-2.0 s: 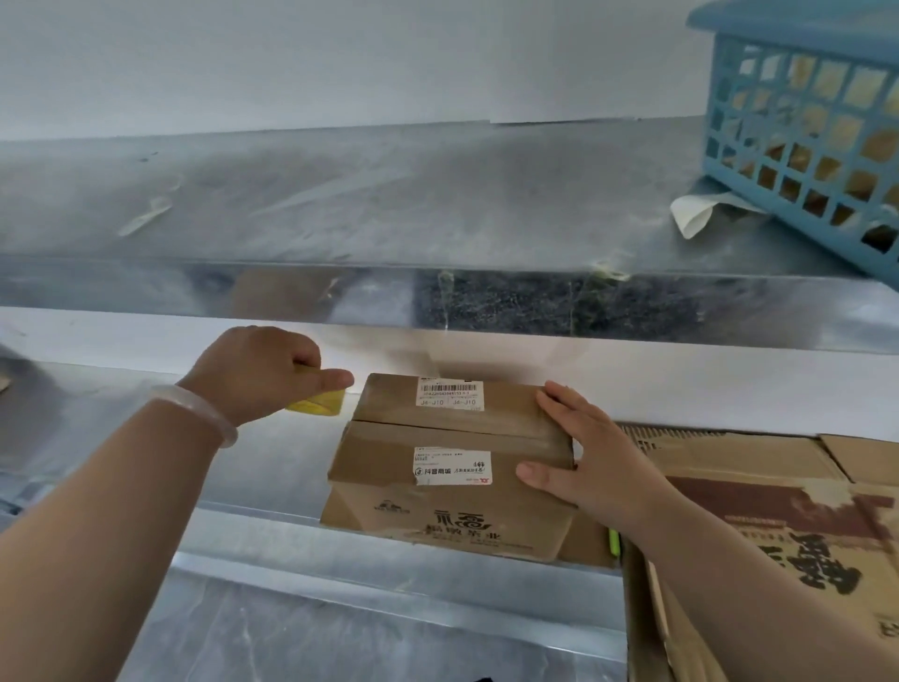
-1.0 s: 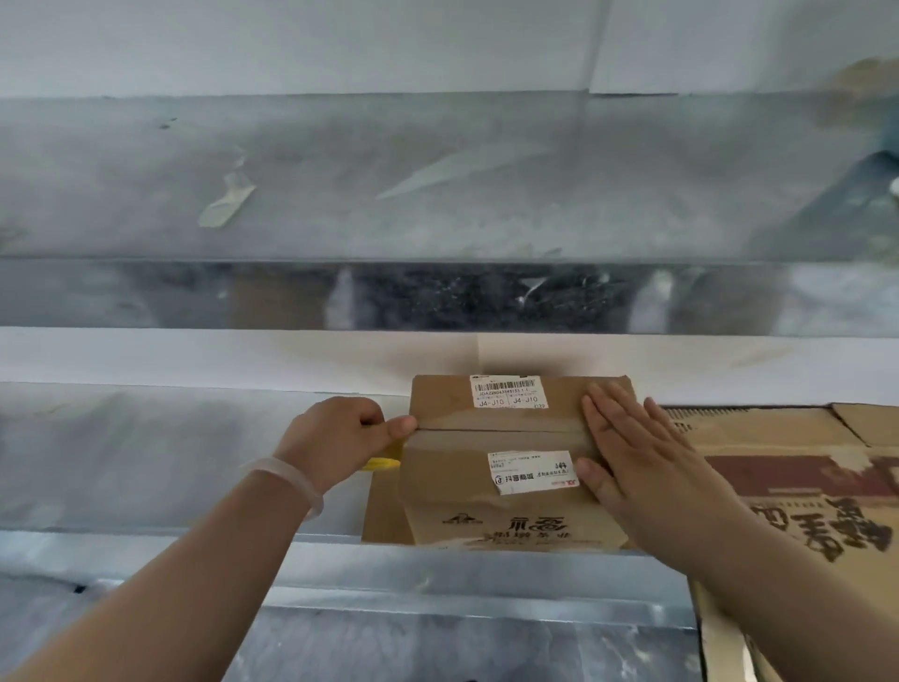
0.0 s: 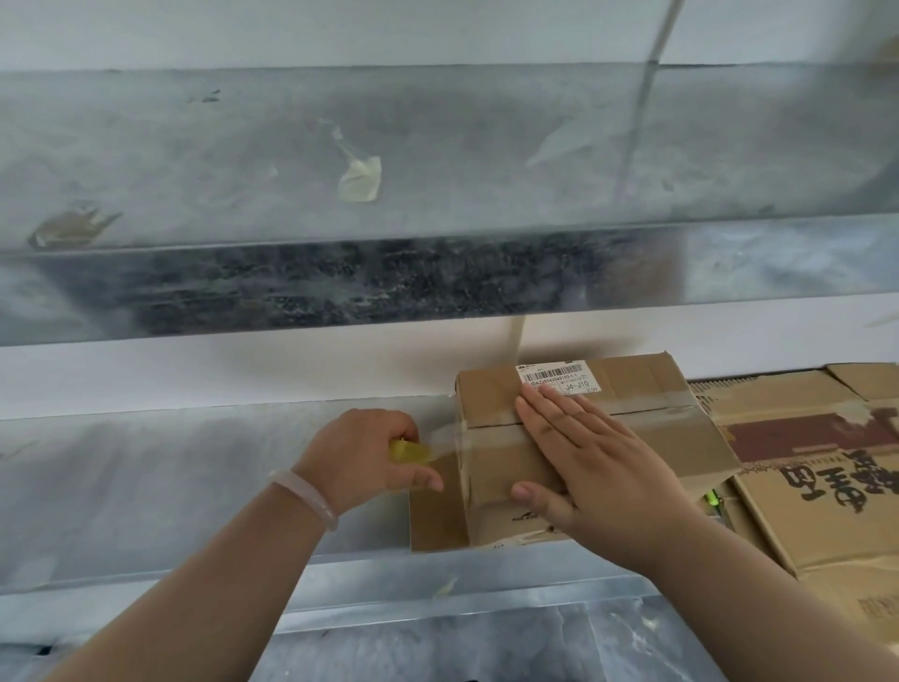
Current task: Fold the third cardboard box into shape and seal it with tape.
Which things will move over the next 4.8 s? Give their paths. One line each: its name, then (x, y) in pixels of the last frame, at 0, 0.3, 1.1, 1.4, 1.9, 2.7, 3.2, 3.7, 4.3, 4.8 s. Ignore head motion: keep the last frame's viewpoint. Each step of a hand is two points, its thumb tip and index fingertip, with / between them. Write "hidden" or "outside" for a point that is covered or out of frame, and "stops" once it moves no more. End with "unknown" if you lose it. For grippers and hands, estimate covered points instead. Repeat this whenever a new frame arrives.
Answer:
yellow tape roll: (410, 453) (411, 484) (436, 504) (440, 495) (431, 490) (425, 502) (410, 488) (412, 478) (412, 497) (386, 446)
green utility knife: (712, 499) (712, 499) (712, 499) (718, 474) (730, 427) (494, 494) (464, 487) hidden hidden hidden
left hand: (445, 481)/(418, 453) (426, 435)/(429, 429) (447, 449)/(449, 447) (438, 463)/(462, 459) (445, 478)/(449, 455) (444, 469)/(448, 463) (438, 459)/(433, 460) (440, 458)/(435, 454) (435, 454)/(433, 456) (396, 430)/(395, 434)
right hand: (512, 479)/(518, 392) (510, 477)/(518, 398) (766, 453)/(746, 430) (697, 475)/(685, 453) (750, 465)/(724, 447) (518, 520)/(479, 473) (481, 512)/(458, 452) (462, 493)/(440, 427) (474, 502)/(443, 423) (489, 519)/(451, 447)

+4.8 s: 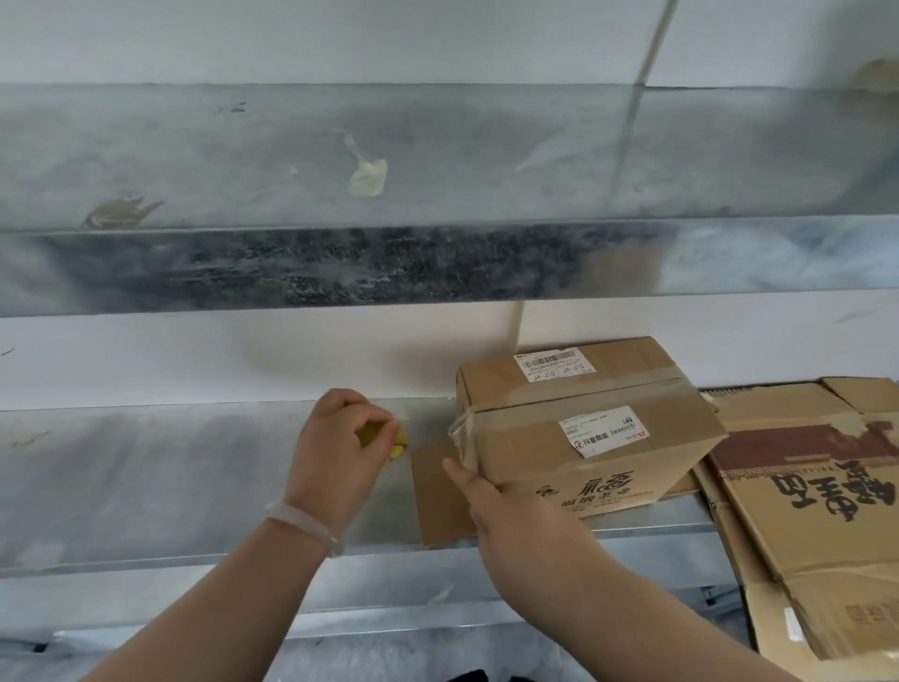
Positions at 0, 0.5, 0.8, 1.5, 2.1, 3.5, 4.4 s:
brown cardboard box with white labels: (584, 425) (584, 425) (584, 425) (583, 425) (583, 431) (610, 435) (567, 410)
yellow tape roll: (385, 439) (386, 466) (425, 480) (398, 485) stops
green utility knife: hidden (790, 427) (760, 444) (787, 431) (787, 431) hidden hidden
left hand: (396, 425)/(395, 428) (422, 496)/(416, 510) (409, 457)/(406, 430) (524, 377)/(462, 390) (482, 385)/(483, 387) (478, 465)/(460, 423) (494, 522)/(503, 489)
right hand: (482, 512)/(448, 442) (795, 465)/(794, 434) (763, 472)/(754, 450) (620, 358)/(647, 369) (660, 370)/(643, 391) (701, 450)/(697, 349) (606, 486)/(587, 398)

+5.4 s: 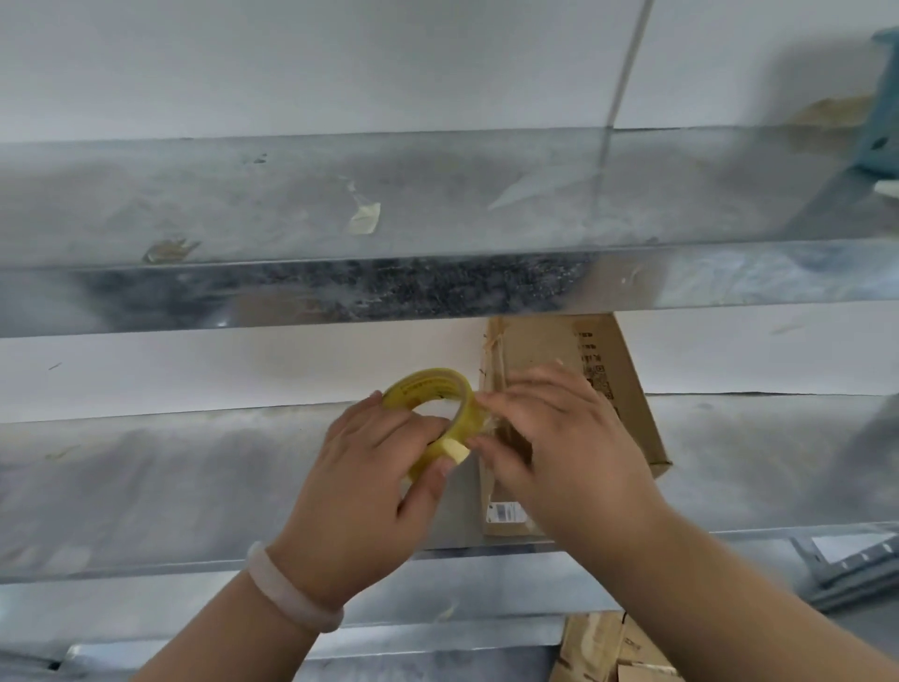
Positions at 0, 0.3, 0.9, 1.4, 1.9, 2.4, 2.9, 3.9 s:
yellow tape roll: (430, 418) (446, 435) (439, 456) (448, 457) (447, 458) (456, 447) (465, 448) (465, 450)
left hand: (446, 452)/(452, 435) (469, 454)/(470, 436) (433, 439)/(429, 439) (465, 449)/(449, 458) (471, 451)/(426, 469) (500, 452)/(432, 463) (494, 443)/(444, 459) (489, 444)/(492, 425)
right hand: (468, 440)/(482, 407) (490, 427)/(488, 434) (575, 412)/(569, 429) (631, 429)/(624, 446) (699, 432)/(694, 449) (688, 448)/(675, 461) (653, 463)/(644, 481) (602, 442)/(586, 415)

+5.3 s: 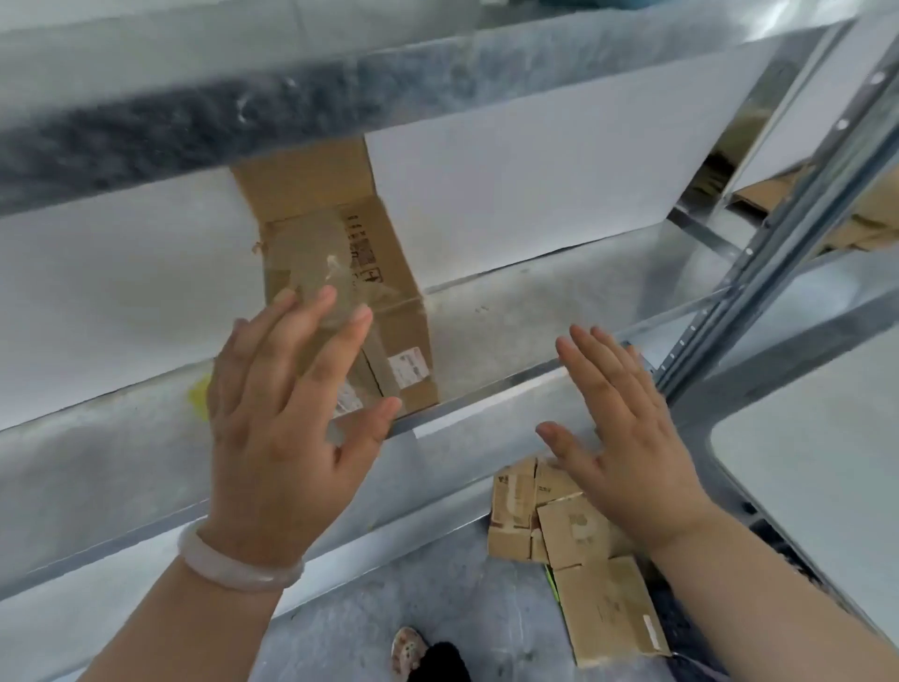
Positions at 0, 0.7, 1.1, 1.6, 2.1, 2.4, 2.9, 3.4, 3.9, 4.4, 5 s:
green utility knife: (551, 582) (551, 582) (551, 582) (551, 582) (551, 582) (551, 582) (551, 582) (551, 582) (541, 574) (589, 564) (661, 564)
flattened carton with red stripe: (523, 503) (523, 503) (523, 503) (523, 503) (523, 503) (523, 503) (523, 503) (527, 552) (533, 551) (533, 578) outside
flattened plain carton marked LYYH0217: (597, 577) (597, 577) (597, 577) (597, 577) (590, 556) (560, 524) (544, 508) (540, 502) (541, 500) (542, 519) (585, 595)
left hand: (388, 381)/(354, 308) (616, 581)/(607, 531) (570, 569)/(566, 537) (563, 547)/(563, 520) (542, 511)/(535, 494) (504, 501)/(498, 501) (488, 511)/(483, 523) (502, 516)/(490, 514) (507, 513)/(492, 510) (502, 533)/(498, 526) (513, 608)/(499, 589)
right hand: (543, 415)/(562, 335) (786, 681)/(784, 613) (634, 614)/(647, 578) (614, 647)/(620, 662) (615, 625)/(625, 642) (615, 564)/(622, 560) (591, 529)/(617, 517) (580, 529)/(591, 514) (547, 582)/(552, 580) (587, 580)/(594, 576) (655, 584)/(663, 573)

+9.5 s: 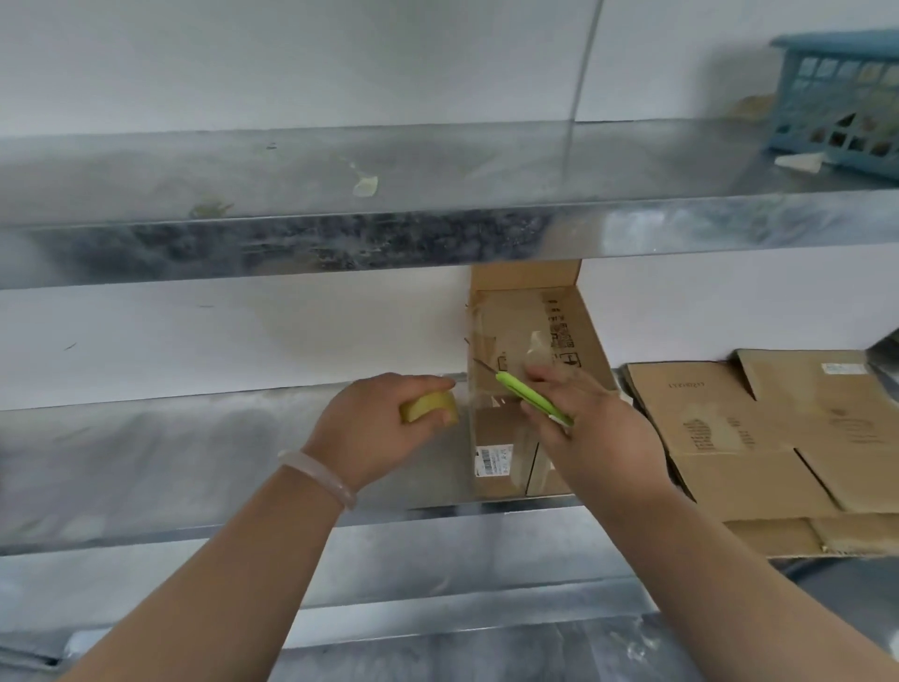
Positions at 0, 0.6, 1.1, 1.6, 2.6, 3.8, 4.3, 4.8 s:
yellow tape roll: (428, 406) (424, 402) (401, 425) (409, 419) (437, 433) (406, 412) (439, 412) (476, 412)
green utility knife: (531, 397) (533, 393) (534, 392) (541, 389) (497, 426) (491, 461) (643, 435) (627, 417)
left hand: (448, 409)/(451, 376) (452, 408)/(451, 373) (454, 402)/(436, 376) (451, 405)/(450, 361) (465, 400)/(464, 397) (425, 410)/(422, 410) (409, 428)/(408, 431) (422, 419)/(422, 394)
right hand: (526, 405)/(518, 373) (524, 401)/(520, 369) (525, 401)/(520, 370) (528, 397)/(524, 369) (506, 450)/(488, 393) (508, 484)/(486, 442) (653, 455)/(645, 430) (649, 401)/(647, 364)

